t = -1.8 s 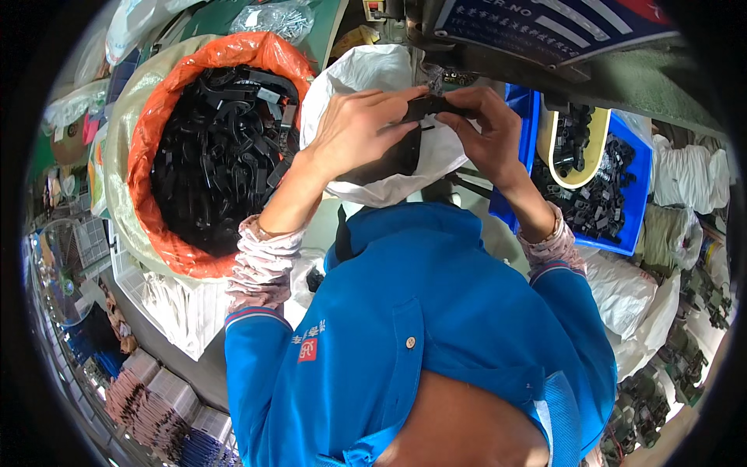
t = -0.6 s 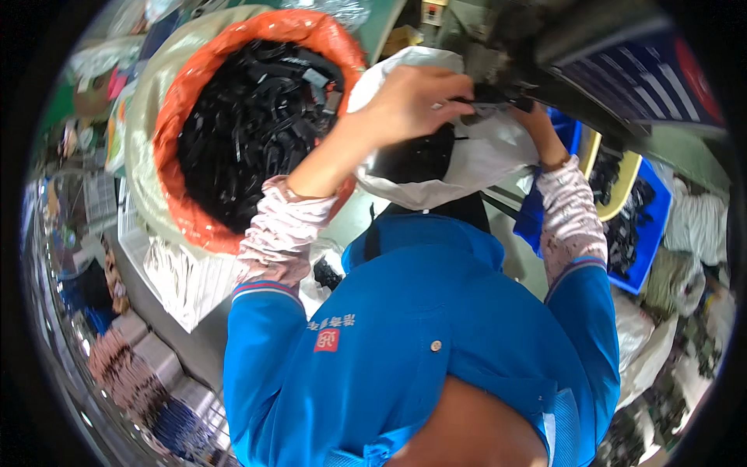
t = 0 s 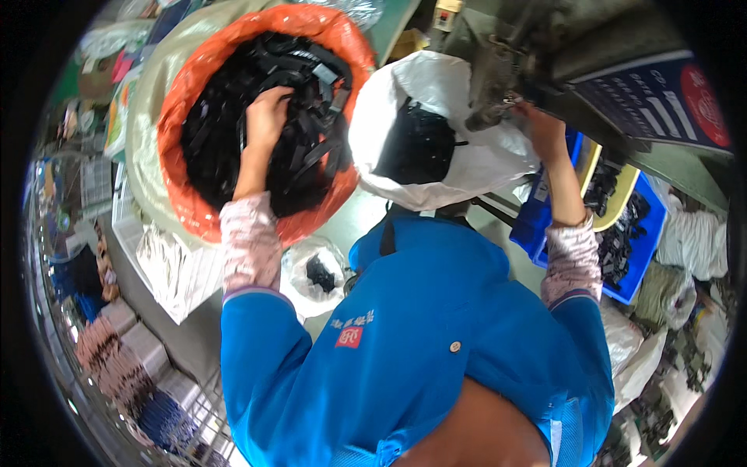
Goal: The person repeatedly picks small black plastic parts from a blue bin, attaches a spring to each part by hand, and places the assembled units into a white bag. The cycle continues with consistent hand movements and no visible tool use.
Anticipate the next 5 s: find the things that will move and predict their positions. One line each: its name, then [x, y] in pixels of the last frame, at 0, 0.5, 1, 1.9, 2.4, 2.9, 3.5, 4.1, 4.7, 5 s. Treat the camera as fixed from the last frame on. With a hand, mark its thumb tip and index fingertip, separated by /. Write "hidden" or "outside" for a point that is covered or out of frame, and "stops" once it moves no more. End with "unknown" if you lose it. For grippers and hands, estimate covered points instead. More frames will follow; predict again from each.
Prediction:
curved black plastic lever: hidden [267, 108] [441, 196] [543, 250] [548, 234] [545, 227] [525, 207] [524, 195] [527, 222] [533, 238]
small black plastic slider: hidden hidden hidden [555, 261] [565, 243] [562, 238] [556, 223] [556, 211] [582, 199] [580, 207]
small metal coil spring: hidden hidden hidden hidden [589, 238] [579, 247] [552, 211] [544, 208] [569, 198] [566, 210]
left hand: [285, 97]/[287, 86] [254, 140]/[251, 146] [448, 255]/[458, 175] [555, 268]/[557, 255] [565, 252]/[566, 234] [561, 251]/[562, 231] [548, 220]/[544, 204] [544, 213]/[540, 207] [539, 219]/[541, 201] [546, 240]/[552, 212]
right hand: [521, 98]/[520, 91] [516, 102]/[515, 102] [525, 195]/[532, 184] [569, 259]/[569, 250] [588, 244]/[589, 241] [583, 253]/[585, 246] [555, 238]/[555, 219] [566, 220]/[565, 200] [598, 203]/[589, 188] [594, 207]/[587, 194]

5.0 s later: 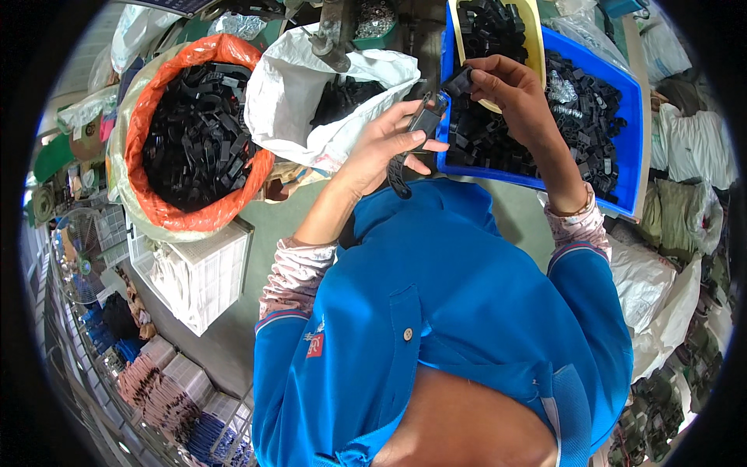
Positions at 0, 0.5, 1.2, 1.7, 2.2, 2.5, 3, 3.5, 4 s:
curved black plastic lever: [413, 138] [421, 146] [413, 139] [375, 103] [351, 86] [325, 86] [308, 72] [305, 48] [303, 52]
small black plastic slider: [459, 83] [448, 104] [439, 126] hidden hidden hidden hidden hidden hidden
black plastic hinge piece: hidden hidden hidden hidden [400, 65] [366, 65] [342, 56] [345, 35] [339, 35]
left hand: [422, 132]/[432, 104] [430, 139]/[441, 114] [429, 140]/[418, 136] [387, 109]/[369, 121] [360, 100]/[340, 104] [335, 101]/[318, 104] [312, 85]/[316, 53] [312, 57]/[303, 43] [306, 64]/[299, 57]
right hand: [476, 74]/[464, 67] [459, 97]/[451, 90] [450, 123]/[447, 118] [501, 51]/[502, 37] [414, 66]/[410, 52] [381, 75]/[368, 56] [347, 68]/[339, 52] [347, 46]/[344, 30] [388, 30]/[381, 19]

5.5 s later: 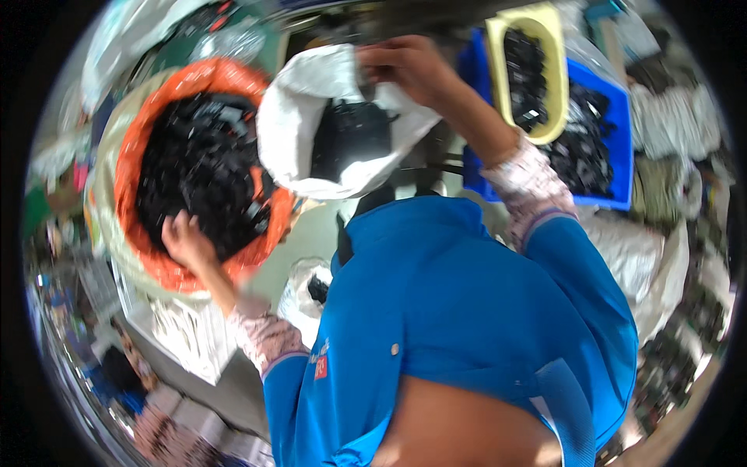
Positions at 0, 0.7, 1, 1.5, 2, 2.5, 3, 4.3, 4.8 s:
curved black plastic lever: hidden [313, 188] [498, 143] [521, 143] [509, 138] [508, 147] [466, 143] [475, 185] [482, 186]
small black plastic slider: hidden hidden [557, 159] [547, 158] [534, 149] [526, 150] [498, 141] [513, 126] [509, 143]
small metal coil spring: hidden hidden hidden hidden [560, 151] [543, 152] [492, 127] [501, 139] hidden
left hand: [181, 215]/[172, 214] [286, 153]/[285, 146] [524, 156]/[522, 147] [542, 154]/[539, 141] [533, 149]/[530, 131] [529, 164]/[526, 144] [495, 142]/[486, 122] [492, 163]/[491, 150] [501, 169]/[499, 155]
right hand: [362, 54]/[357, 54] [564, 163]/[561, 150] [559, 157]/[555, 151] [562, 134]/[559, 131] [575, 144]/[570, 133] [552, 157]/[549, 148] [514, 148]/[506, 123] [529, 115]/[516, 108] [518, 138]/[508, 130]

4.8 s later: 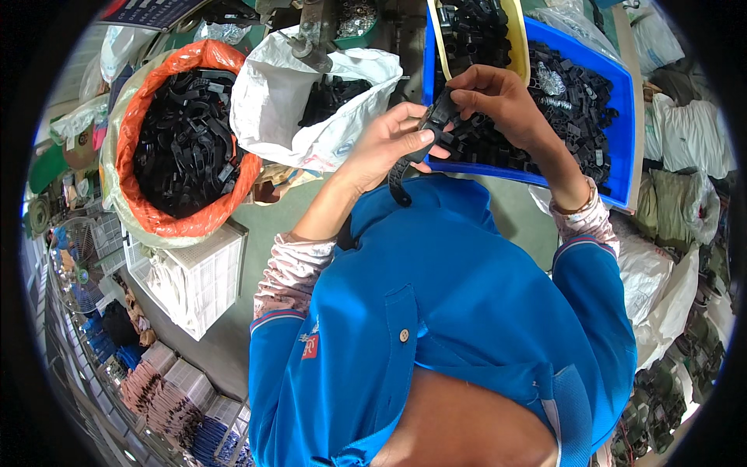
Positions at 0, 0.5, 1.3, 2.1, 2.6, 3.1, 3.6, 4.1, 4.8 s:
curved black plastic lever: [413, 149] [414, 133] [377, 100] [319, 86] [284, 63] [290, 50] [279, 50] [288, 59] hidden
small black plastic slider: [446, 104] [437, 119] hidden hidden hidden hidden hidden hidden hidden
black plastic hinge piece: hidden hidden hidden [357, 60] [314, 43] [330, 33] [317, 33] [315, 31] hidden
left hand: [432, 130]/[439, 118] [437, 142]/[424, 111] [382, 109]/[369, 109] [324, 101]/[310, 102] [285, 77]/[278, 69] [294, 58]/[302, 29] [280, 61]/[281, 49] [294, 72]/[287, 60] [164, 187]/[161, 182]
right hand: [454, 97]/[447, 91] [444, 122]/[444, 126] [496, 58]/[495, 46] [360, 64]/[358, 52] [314, 51]/[308, 35] [324, 39]/[327, 31] [368, 23]/[371, 16] [395, 27]/[391, 17] [341, 23]/[338, 21]

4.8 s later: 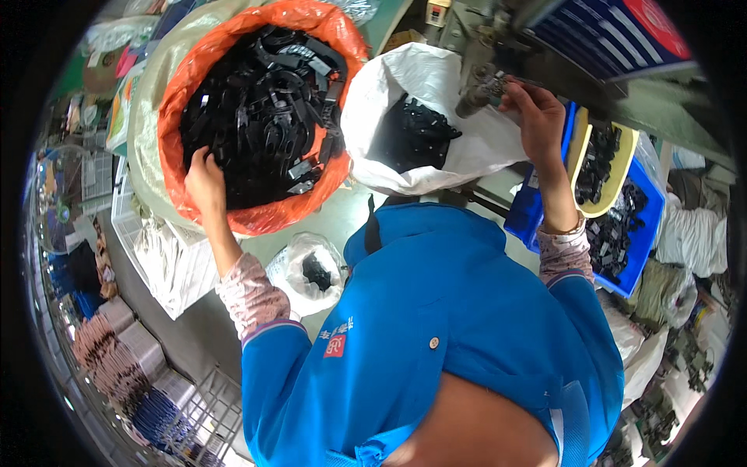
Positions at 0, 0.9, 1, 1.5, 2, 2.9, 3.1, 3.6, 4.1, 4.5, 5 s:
curved black plastic lever: hidden [486, 206] [521, 210] [573, 214] [558, 235] [590, 220] [585, 213] [576, 213] [572, 211] [556, 200] [528, 184]
small black plastic slider: hidden hidden hidden [584, 251] [568, 249] hidden hidden hidden [582, 225] [570, 214] [551, 198]
small metal coil spring: hidden hidden hidden hidden hidden [600, 243] [593, 240] [602, 237] [594, 232] [578, 214] [552, 188]
left hand: [209, 155]/[205, 147] [484, 235]/[497, 180] [524, 236]/[534, 204] [587, 233]/[587, 218] [569, 250]/[568, 237] [599, 241]/[597, 221] [591, 234]/[588, 230] [584, 235]/[580, 220] [580, 235]/[583, 216] [566, 220]/[566, 202] [549, 200]/[547, 183]
right hand: [512, 87]/[506, 81] [573, 224]/[578, 218] [583, 219]/[588, 214] [580, 249]/[584, 245] [611, 212]/[613, 204] [602, 251]/[599, 243] [598, 248]/[604, 238] [600, 240]/[607, 234] [599, 235]/[599, 226] [584, 221]/[584, 213] [562, 203]/[550, 191]

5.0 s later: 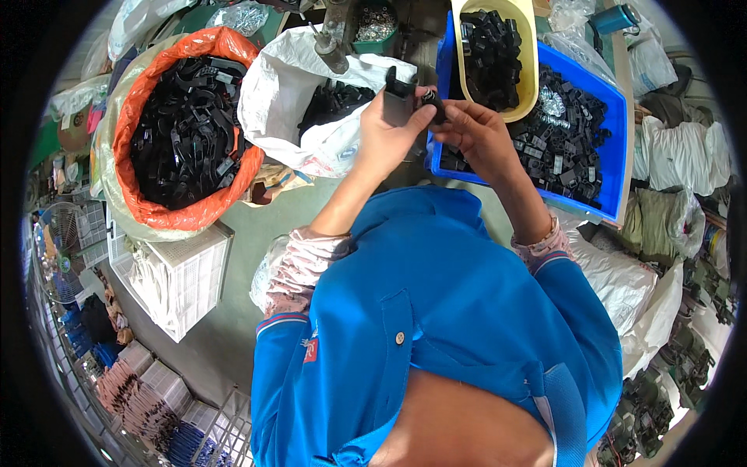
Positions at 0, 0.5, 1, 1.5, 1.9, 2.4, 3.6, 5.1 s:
curved black plastic lever: [398, 103] [390, 101] [416, 127] [423, 143] [426, 143] [419, 125] [333, 73] [308, 60]
small black plastic slider: [435, 110] [440, 108] [480, 90] [464, 100] [459, 106] [441, 116] hidden hidden
small metal coil spring: [430, 98] [423, 108] [460, 95] [450, 112] hidden hidden hidden hidden
black plastic hinge piece: hidden hidden hidden hidden hidden hidden [378, 52] [342, 48]
left hand: [430, 112]/[422, 96] [418, 113]/[416, 106] [421, 118]/[425, 99] [436, 142]/[444, 117] [438, 138]/[445, 115] [433, 133]/[420, 113] [340, 87]/[322, 88] [305, 73]/[294, 67]
right hand: [451, 111]/[438, 105] [456, 111]/[450, 101] [502, 87]/[483, 75] [480, 97]/[466, 85] [474, 98]/[460, 87] [459, 119]/[449, 111] [388, 54]/[384, 44] [343, 59]/[342, 43]

